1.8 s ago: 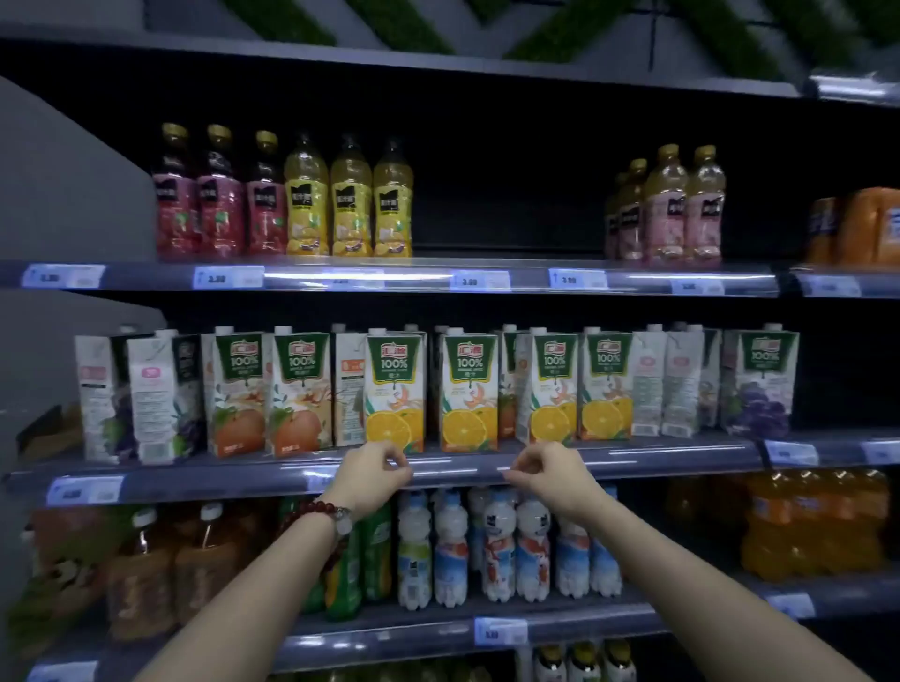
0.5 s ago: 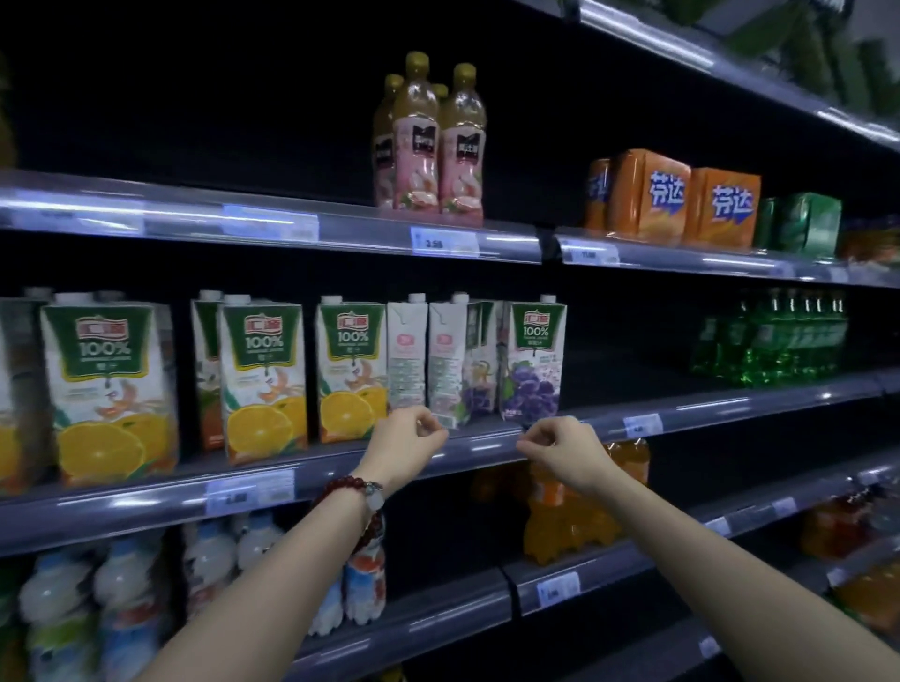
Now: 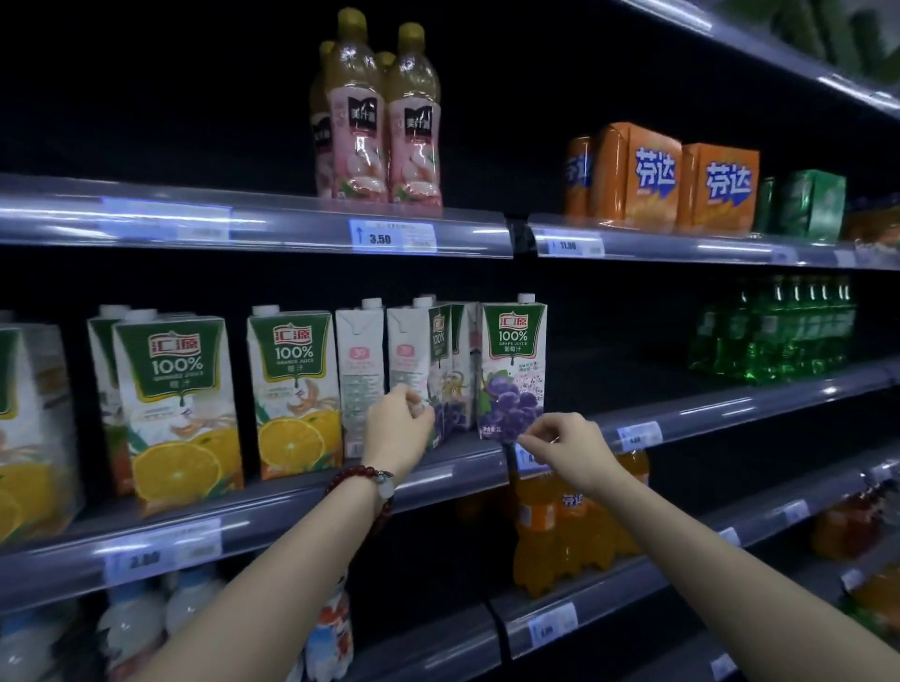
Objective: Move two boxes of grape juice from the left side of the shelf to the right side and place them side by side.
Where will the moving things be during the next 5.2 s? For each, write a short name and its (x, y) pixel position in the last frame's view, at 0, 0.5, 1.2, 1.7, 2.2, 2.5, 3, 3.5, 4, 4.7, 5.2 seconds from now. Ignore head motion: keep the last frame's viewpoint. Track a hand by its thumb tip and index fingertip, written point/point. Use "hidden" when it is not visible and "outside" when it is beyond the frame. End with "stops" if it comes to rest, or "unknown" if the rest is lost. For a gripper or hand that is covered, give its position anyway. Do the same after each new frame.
grape juice carton with deer picture: (413, 363) (424, 363) (430, 374) (468, 361) (524, 388) (593, 418) (768, 414) outside (899, 371) outside outside
grape juice carton with large grapes: (512, 370) (511, 371) (503, 373) (537, 361) (602, 386) (686, 414) (877, 433) outside outside outside outside
left hand: (428, 406)/(421, 401) (454, 373)/(389, 362) (455, 359)/(410, 367) (485, 343)/(446, 339) (540, 372)/(503, 361) (613, 399)/(572, 389) (790, 396)/(739, 387) outside/(872, 376) outside/(877, 352) outside outside/(895, 316)
right hand: (519, 435)/(524, 444) (512, 379)/(547, 354) (501, 385)/(513, 364) (531, 371)/(549, 344) (582, 389)/(615, 368) (661, 416)/(703, 392) (843, 428)/(893, 410) outside outside outside outside

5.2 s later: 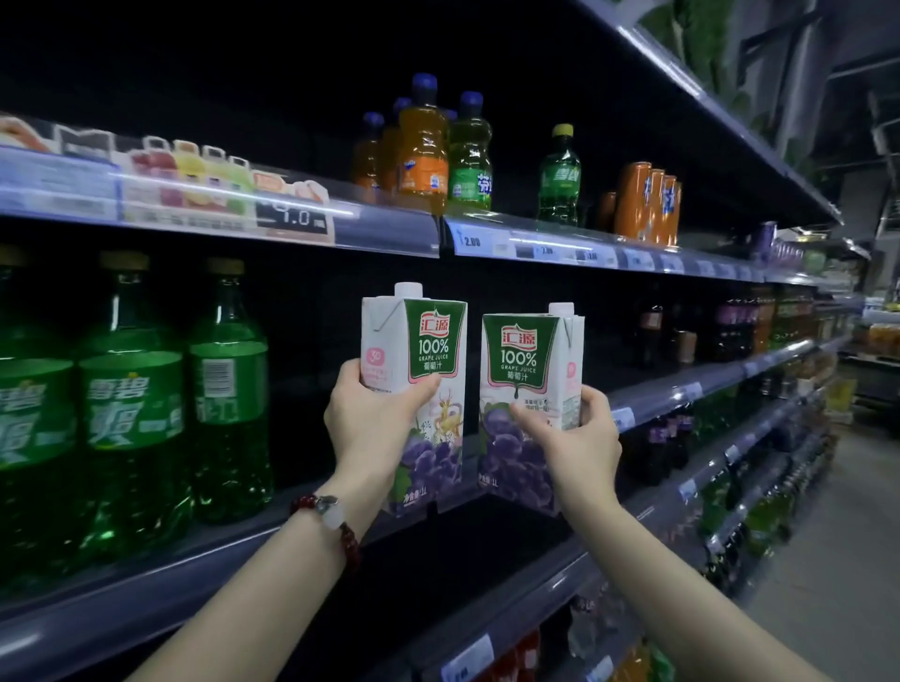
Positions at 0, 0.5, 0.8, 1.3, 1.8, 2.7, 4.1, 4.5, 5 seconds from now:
grape juice carton with deer picture: (415, 402) (466, 368) (466, 374) (476, 373) (476, 374) (481, 378) hidden hidden hidden
grape juice carton with large grapes: (530, 412) (545, 358) (539, 364) (522, 364) (523, 366) (527, 370) hidden hidden hidden
left hand: (434, 377)/(393, 366) (483, 350)/(443, 344) (480, 359)/(446, 351) (491, 365)/(453, 349) (489, 372)/(458, 356) (487, 370)/(470, 368) unknown
right hand: (512, 407)/(555, 388) (537, 357)/(557, 339) (536, 363)/(544, 347) (529, 364)/(516, 348) (535, 375)/(516, 362) (532, 369)/(522, 367) unknown

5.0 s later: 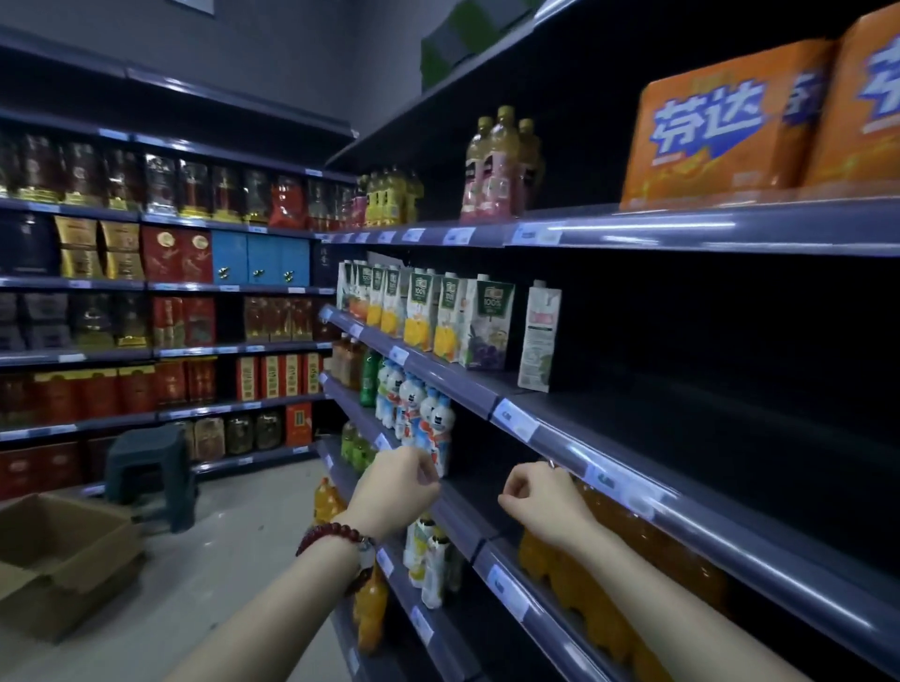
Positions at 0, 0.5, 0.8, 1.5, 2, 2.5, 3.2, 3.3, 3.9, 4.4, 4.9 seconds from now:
grape juice carton with deer picture: (485, 325) (485, 325) (485, 325) (482, 320) (488, 328) (494, 333) (460, 304) (456, 300) (481, 374) (590, 459) outside
grape juice carton with deer picture: (539, 337) (539, 337) (539, 337) (539, 337) (530, 338) (527, 339) (502, 322) (498, 311) (497, 380) (629, 511) outside
left hand: (433, 477)/(432, 482) (420, 391)/(421, 394) (445, 351)/(448, 355) (483, 332)/(460, 310) (487, 335)/(468, 324) (494, 335)/(483, 320) (458, 306)/(452, 287) (447, 301)/(451, 283) (462, 367)/(477, 355) (558, 446)/(583, 420) outside
right hand: (500, 494)/(504, 502) (465, 400)/(467, 407) (484, 359)/(484, 365) (523, 339)/(561, 337) (519, 346)/(548, 338) (514, 348)/(539, 344) (489, 333)/(512, 323) (482, 323)/(509, 314) (486, 382)/(521, 371) (604, 508)/(681, 504) unknown

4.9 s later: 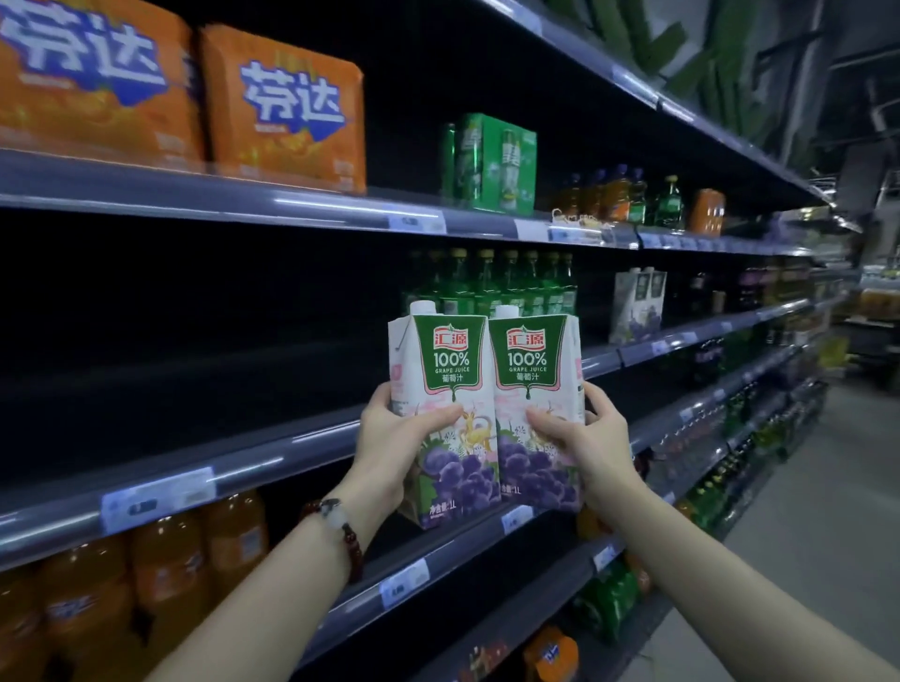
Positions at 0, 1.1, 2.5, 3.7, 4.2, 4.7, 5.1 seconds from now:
grape juice carton with deer picture: (444, 418) (656, 347) (652, 300) (703, 297) (689, 296) (682, 297) (673, 298)
grape juice carton with deer picture: (537, 412) (703, 349) (691, 302) (704, 297) (690, 297) stops
left hand: (462, 417)/(430, 389) (661, 346)/(638, 334) (643, 303)/(619, 295) (689, 300)/(679, 292) (677, 296)/(662, 293) (665, 294)/(660, 297) (665, 292)/(637, 295)
right hand: (523, 421)/(547, 390) (694, 352)/(707, 338) (684, 307)/(688, 296) (698, 302)/(689, 291) (681, 301)/(677, 289) (675, 301)/(665, 290) (682, 303)/(664, 293)

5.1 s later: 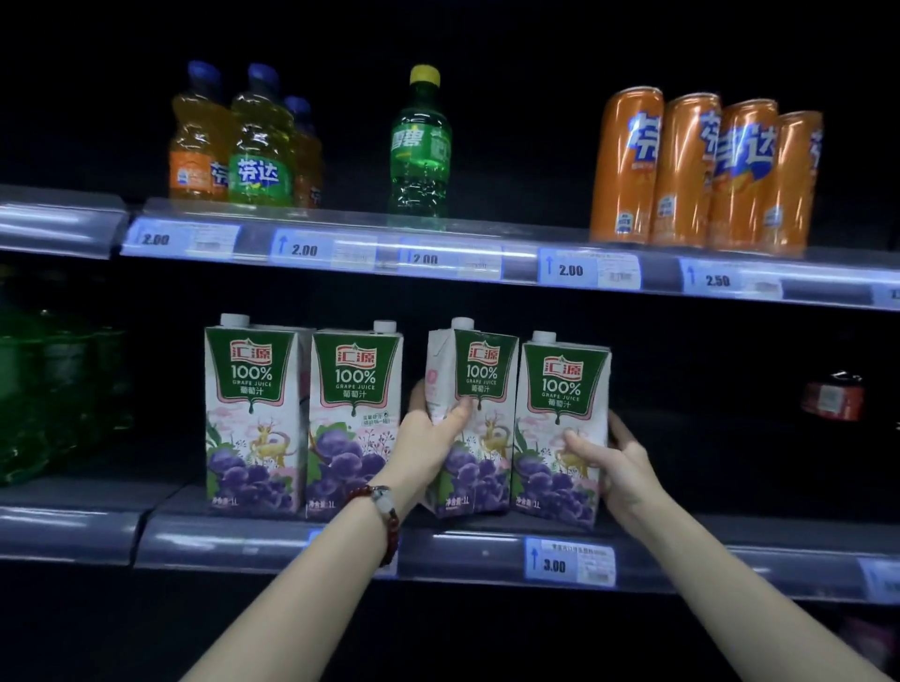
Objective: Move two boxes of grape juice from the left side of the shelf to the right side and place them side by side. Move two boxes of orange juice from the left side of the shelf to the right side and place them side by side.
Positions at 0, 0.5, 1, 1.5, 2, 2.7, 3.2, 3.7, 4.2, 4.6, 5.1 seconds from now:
grape juice carton with deer picture: (471, 420) (475, 422) (472, 428) (463, 431) (442, 429) (440, 433) (420, 436) hidden hidden hidden hidden
grape juice carton with deer picture: (560, 433) (566, 434) (561, 433) (553, 435) (533, 435) (534, 436) (507, 443) hidden hidden hidden hidden
left hand: (474, 398)/(441, 392) (464, 406)/(450, 424) (443, 417)/(448, 436) (436, 416)/(420, 444) (413, 440)/(402, 451) (407, 457)/(396, 452) (209, 506)/(193, 507) outside outside unknown
right hand: (559, 443)/(585, 405) (565, 438)/(591, 426) (566, 435)/(580, 426) (563, 437)/(568, 432) (542, 434)/(547, 431) (537, 457)/(553, 446) (328, 489)/(331, 483) outside outside outside outside

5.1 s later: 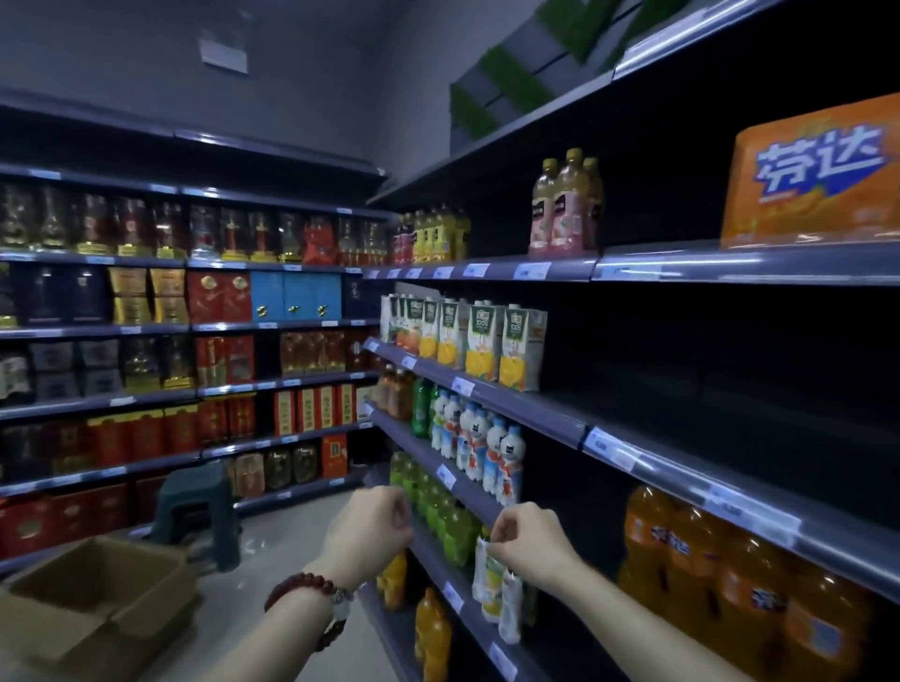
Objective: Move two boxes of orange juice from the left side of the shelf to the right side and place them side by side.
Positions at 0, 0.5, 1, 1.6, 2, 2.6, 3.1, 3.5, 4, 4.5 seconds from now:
orange juice carton: (484, 342) (484, 342) (484, 342) (484, 344) (485, 344) (514, 346) (561, 357) (609, 366) (685, 383) (875, 432)
orange juice carton: (522, 349) (522, 349) (522, 349) (520, 351) (513, 348) (543, 349) (599, 357) (636, 369) (753, 397) outside
left hand: (407, 522)/(408, 519) (420, 433)/(421, 433) (461, 359)/(457, 354) (484, 344)/(483, 342) (480, 342)/(489, 342) (509, 347)/(509, 338) (545, 351)/(563, 348) (596, 361)/(609, 358) (666, 370)/(683, 368) (858, 424)/(843, 408)
right hand: (490, 548)/(491, 548) (468, 440)/(466, 442) (497, 371)/(497, 374) (509, 362)/(538, 357) (500, 354)/(535, 351) (534, 353)/(567, 345) (584, 363)/(631, 356) (621, 378)/(667, 369) (731, 408)/(804, 391) outside

